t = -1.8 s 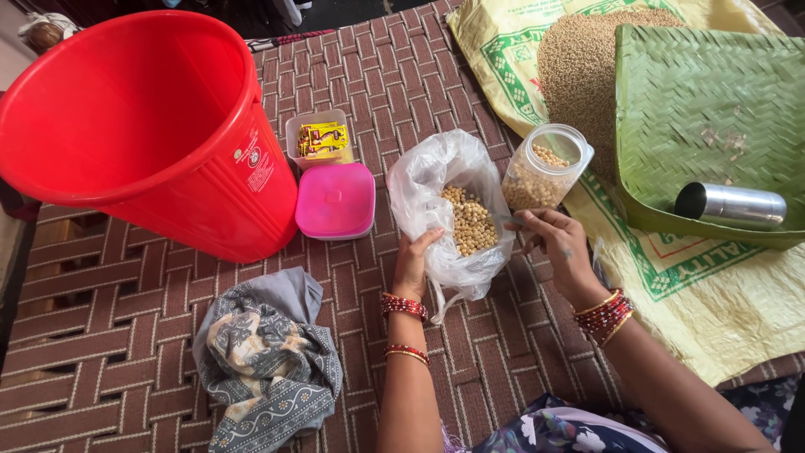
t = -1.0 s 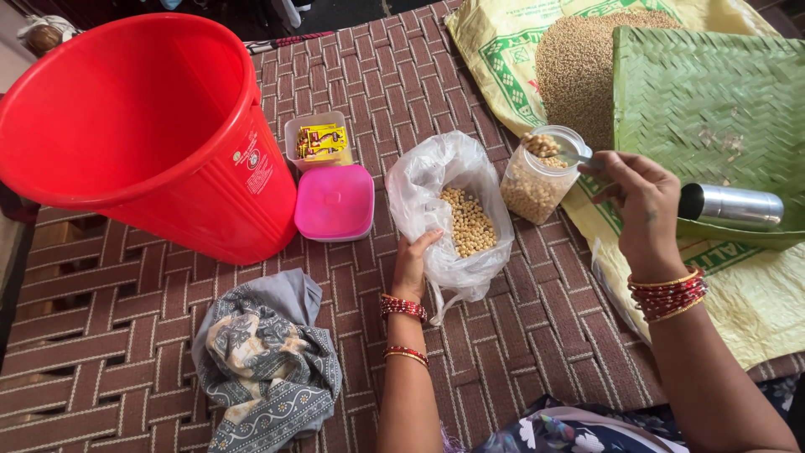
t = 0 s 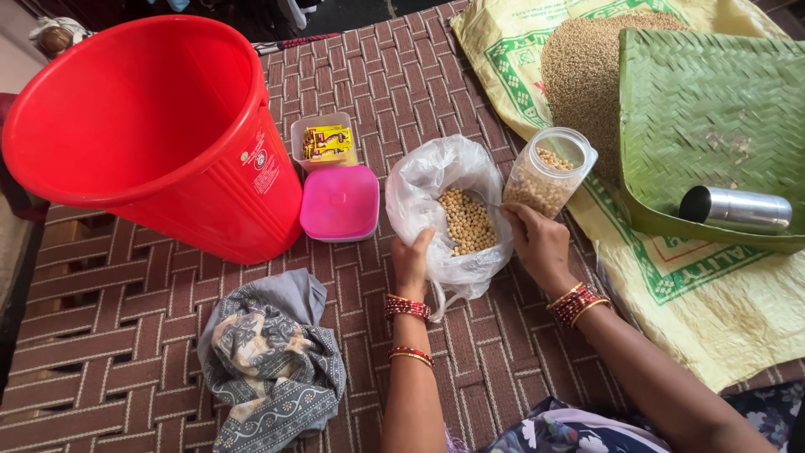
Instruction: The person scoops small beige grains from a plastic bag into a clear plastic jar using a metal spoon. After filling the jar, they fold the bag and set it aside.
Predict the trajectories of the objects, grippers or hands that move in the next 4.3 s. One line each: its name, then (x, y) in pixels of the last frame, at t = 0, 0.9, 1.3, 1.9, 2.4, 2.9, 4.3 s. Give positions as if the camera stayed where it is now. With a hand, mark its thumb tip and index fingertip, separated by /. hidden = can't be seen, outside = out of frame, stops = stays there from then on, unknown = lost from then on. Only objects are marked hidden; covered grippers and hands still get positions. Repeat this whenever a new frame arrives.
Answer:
metal spoon: (491, 204) (494, 225) (496, 208) (571, 155) (541, 173) (482, 202) (499, 217)
right hand: (508, 214)/(506, 206) (518, 219)/(506, 222) (540, 203)/(526, 207) (628, 158)/(610, 159) (577, 189)/(568, 185) (503, 212)/(499, 202) (541, 213)/(526, 213)

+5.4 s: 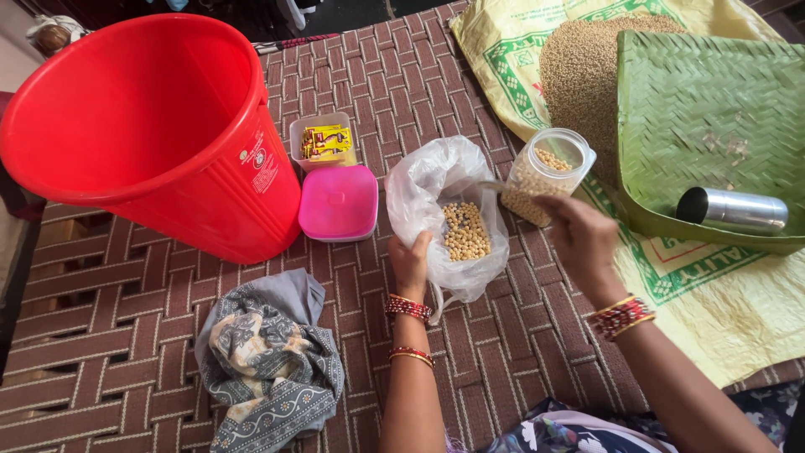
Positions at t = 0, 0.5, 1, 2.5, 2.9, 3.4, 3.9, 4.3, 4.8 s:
metal spoon: (509, 189) (487, 214) (489, 240) (497, 226) (496, 226) (500, 214) (560, 161) (569, 149) (481, 201)
left hand: (426, 233)/(427, 226) (429, 236)/(433, 229) (430, 235)/(432, 228) (453, 225)/(444, 228) (433, 222)/(428, 224) (370, 229)/(365, 234) (376, 227)/(373, 228) (373, 225)/(379, 229) (398, 221)/(394, 202)
right hand: (550, 203)/(536, 200) (510, 229)/(505, 216) (510, 232)/(497, 235) (527, 222)/(512, 221) (528, 221)/(514, 221) (543, 212)/(527, 213) (615, 164)/(599, 165) (604, 173)/(596, 172) (506, 214)/(502, 203)

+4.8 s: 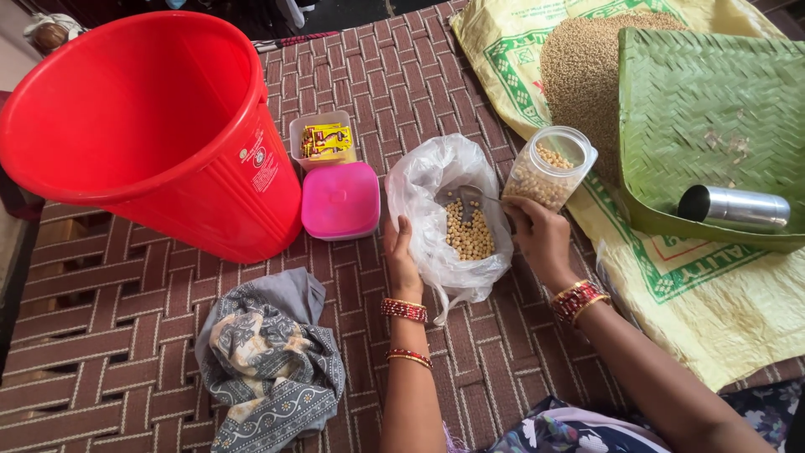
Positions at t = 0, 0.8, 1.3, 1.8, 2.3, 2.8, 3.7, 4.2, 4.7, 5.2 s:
metal spoon: (485, 198) (497, 234) (501, 223) (563, 156) (547, 166) (497, 209) (501, 249) (505, 239) (538, 189) (591, 141)
left hand: (402, 218)/(398, 199) (410, 218)/(419, 207) (409, 218)/(419, 208) (409, 218)/(416, 207) (410, 218)/(418, 207) stops
right hand: (511, 210)/(507, 200) (513, 224)/(503, 230) (534, 210)/(522, 218) (619, 149)/(600, 154) (585, 179)/(578, 173) (527, 217)/(523, 207) (522, 240)/(513, 245) (535, 224)/(523, 232) (591, 179)/(574, 186) (635, 149)/(627, 151)

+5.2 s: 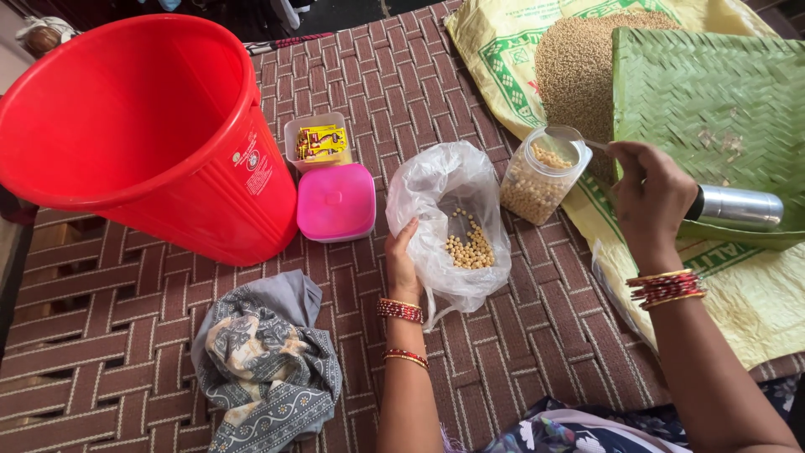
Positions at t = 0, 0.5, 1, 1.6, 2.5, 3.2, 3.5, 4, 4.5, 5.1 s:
metal spoon: (581, 141) (496, 201) (495, 227) (496, 250) (549, 170) (526, 202) (504, 230) (510, 242) (509, 241) (519, 238)
translucent white plastic bag: (448, 225) (451, 222) (452, 223) (452, 224) (449, 224) (452, 226) (453, 226) (456, 243) (463, 208) (455, 221)
left hand: (409, 222)/(417, 210) (417, 226)/(423, 213) (417, 227)/(422, 212) (420, 228)/(422, 212) (410, 225)/(417, 214) (415, 222)/(419, 209) (442, 240)/(427, 224) (472, 286)/(394, 283) (446, 234)/(435, 219) (442, 246)/(429, 230)
right hand: (625, 148)/(617, 151) (529, 215)/(522, 205) (523, 224)/(515, 222) (515, 235)/(504, 243) (606, 165)/(590, 169) (556, 220)/(551, 209) (529, 243)/(523, 233) (537, 239)/(533, 234) (535, 240)/(531, 234) (538, 232)/(531, 233)

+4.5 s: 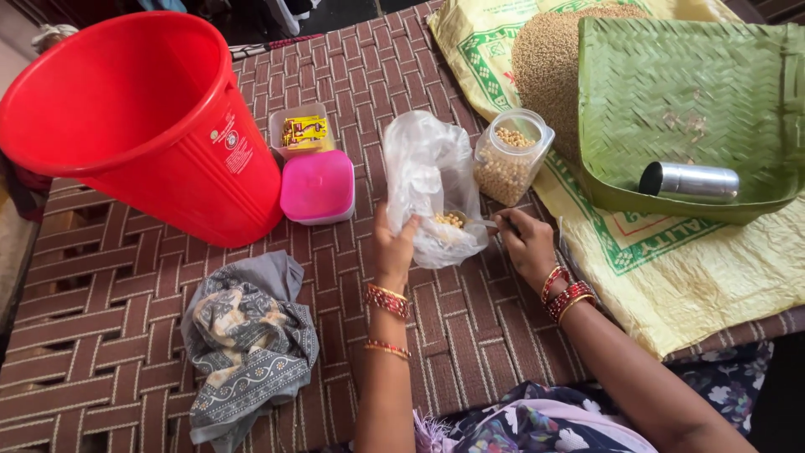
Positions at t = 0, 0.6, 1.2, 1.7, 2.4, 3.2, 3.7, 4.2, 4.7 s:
metal spoon: (475, 221) (486, 219) (482, 222) (478, 218) (484, 195) (540, 118) (470, 196) (475, 212) (472, 220)
left hand: (416, 215)/(407, 202) (412, 226)/(403, 213) (416, 228)/(421, 215) (402, 241)/(398, 211) (406, 238)/(403, 209) (406, 238)/(401, 212) (412, 236)/(413, 211) stops
right hand: (498, 220)/(496, 214) (503, 213)/(498, 215) (503, 208)/(493, 216) (509, 203)/(498, 212) (526, 180)/(512, 188) (576, 124)/(573, 124) (495, 203)/(491, 200) (509, 199)/(494, 207) (499, 202)/(484, 212)

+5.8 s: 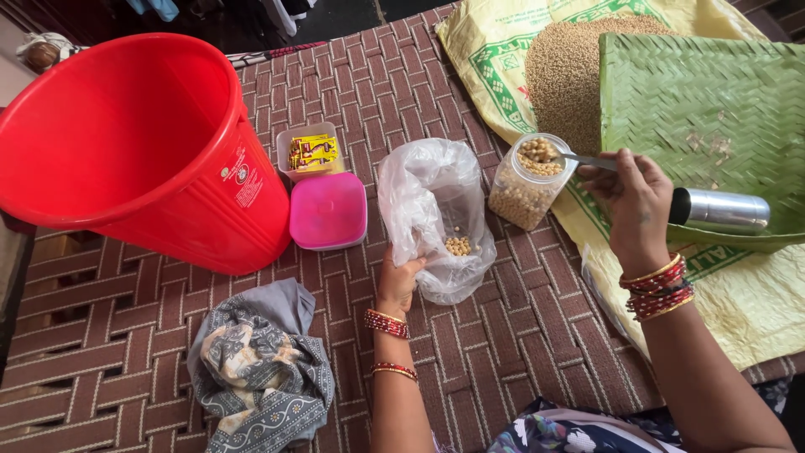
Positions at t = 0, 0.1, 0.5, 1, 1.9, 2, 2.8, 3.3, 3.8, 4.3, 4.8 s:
metal spoon: (566, 155) (569, 152) (501, 212) (480, 245) (486, 232) (491, 223) (531, 178) (480, 242) (484, 250) (506, 210) (568, 155)
right hand: (627, 150)/(606, 156) (618, 156)/(606, 158) (533, 223)/(526, 219) (509, 247)/(497, 245) (532, 233)/(513, 233) (541, 225)/(521, 226) (569, 206)/(558, 200) (507, 253)/(502, 241) (518, 249)/(500, 247) (557, 219)/(537, 218) (601, 183)/(598, 170)

